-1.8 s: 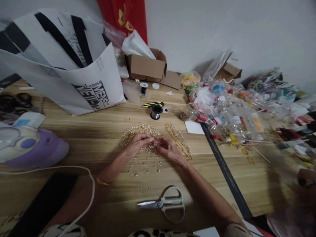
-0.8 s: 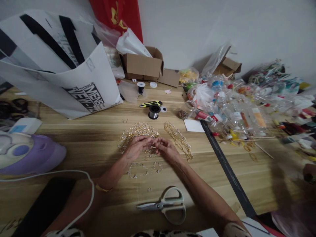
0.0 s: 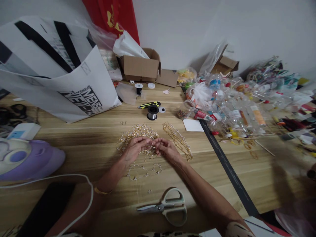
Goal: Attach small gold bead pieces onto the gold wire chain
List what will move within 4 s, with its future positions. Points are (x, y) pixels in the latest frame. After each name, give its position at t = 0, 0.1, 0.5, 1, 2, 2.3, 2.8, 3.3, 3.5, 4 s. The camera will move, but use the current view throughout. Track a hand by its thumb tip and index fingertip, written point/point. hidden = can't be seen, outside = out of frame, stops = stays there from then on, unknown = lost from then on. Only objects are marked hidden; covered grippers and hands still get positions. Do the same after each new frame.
short gold beaded wire chain: (152, 147) (152, 147) (151, 147) (151, 147) (152, 147) (152, 147) (152, 147) (148, 144) (147, 144) (145, 143)
right hand: (155, 145)/(154, 143) (155, 145)/(154, 143) (155, 145)/(154, 143) (155, 145)/(154, 144) (155, 145)/(154, 144) (155, 145)/(155, 144) (154, 147)/(153, 148) (163, 135)/(161, 136) (161, 129)/(160, 129) (158, 125)/(158, 125)

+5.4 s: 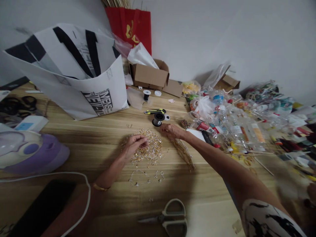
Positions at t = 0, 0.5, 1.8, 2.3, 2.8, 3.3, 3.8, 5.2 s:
short gold beaded wire chain: (147, 143) (147, 143) (152, 139) (158, 144) (159, 152) (161, 156) (159, 157) (163, 157)
left hand: (149, 139)/(148, 141) (149, 139)/(148, 141) (154, 135)/(153, 137) (160, 141)/(158, 141) (162, 147)/(162, 148) (163, 147)/(163, 147) (166, 149)/(163, 150) (166, 151)/(162, 152)
right hand: (163, 131)/(163, 133) (161, 134)/(160, 136) (162, 132)/(159, 133) (162, 147)/(159, 148) (163, 157)/(161, 158) (168, 155)/(165, 154) (162, 158)/(158, 156) (169, 157)/(164, 156)

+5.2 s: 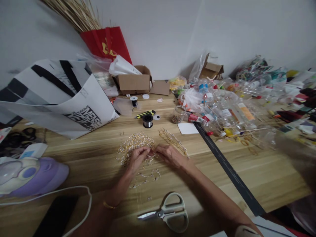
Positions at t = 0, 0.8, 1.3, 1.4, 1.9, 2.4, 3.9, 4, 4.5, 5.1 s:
short gold beaded wire chain: (152, 156) (152, 156) (153, 156) (153, 157) (154, 158) (154, 158) (153, 160) (154, 160) (156, 160) (158, 160)
left hand: (152, 149)/(152, 151) (152, 151)/(152, 152) (155, 152)/(155, 154) (155, 152)/(155, 155) (156, 154)/(155, 157) (156, 155)/(155, 158) (155, 158)/(155, 161) (155, 158)/(156, 160) (158, 158)/(157, 160) (158, 158)/(158, 160)
right hand: (157, 154)/(152, 155) (158, 155)/(154, 154) (155, 153)/(155, 155) (155, 153)/(155, 155) (156, 154)/(156, 154) (158, 153)/(157, 154) (156, 158)/(155, 160) (157, 157)/(155, 159) (157, 156)/(156, 157) (159, 154)/(159, 157)

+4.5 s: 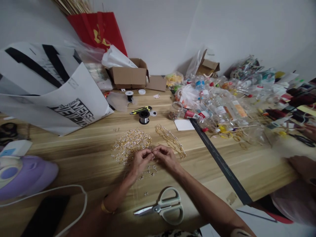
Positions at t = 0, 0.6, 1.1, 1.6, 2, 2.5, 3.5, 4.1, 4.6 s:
left hand: (154, 155)/(154, 156) (155, 154)/(155, 156) (149, 147)/(147, 147) (149, 148)/(148, 149) (147, 147)/(146, 146) (143, 145)/(143, 144) (146, 145)/(146, 146) (155, 152)/(154, 153) (157, 154)/(155, 156)

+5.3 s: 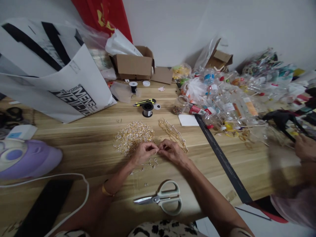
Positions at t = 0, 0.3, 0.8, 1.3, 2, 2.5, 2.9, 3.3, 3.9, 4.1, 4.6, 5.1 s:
right hand: (159, 151)/(161, 150) (159, 151)/(161, 151) (159, 150)/(160, 151) (160, 149)/(161, 150) (160, 148)/(161, 151) (160, 149)/(159, 151) (161, 150)/(159, 151) (161, 150)/(160, 151) (161, 151)/(161, 152) (160, 151)/(161, 153) (162, 147)/(163, 149) (163, 146)/(159, 141)

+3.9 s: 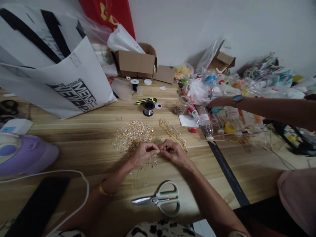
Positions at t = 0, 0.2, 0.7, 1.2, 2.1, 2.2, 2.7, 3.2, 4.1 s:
right hand: (161, 151)/(162, 152) (160, 151)/(161, 153) (163, 147)/(163, 150) (164, 147)/(159, 141) (161, 148)/(160, 150) stops

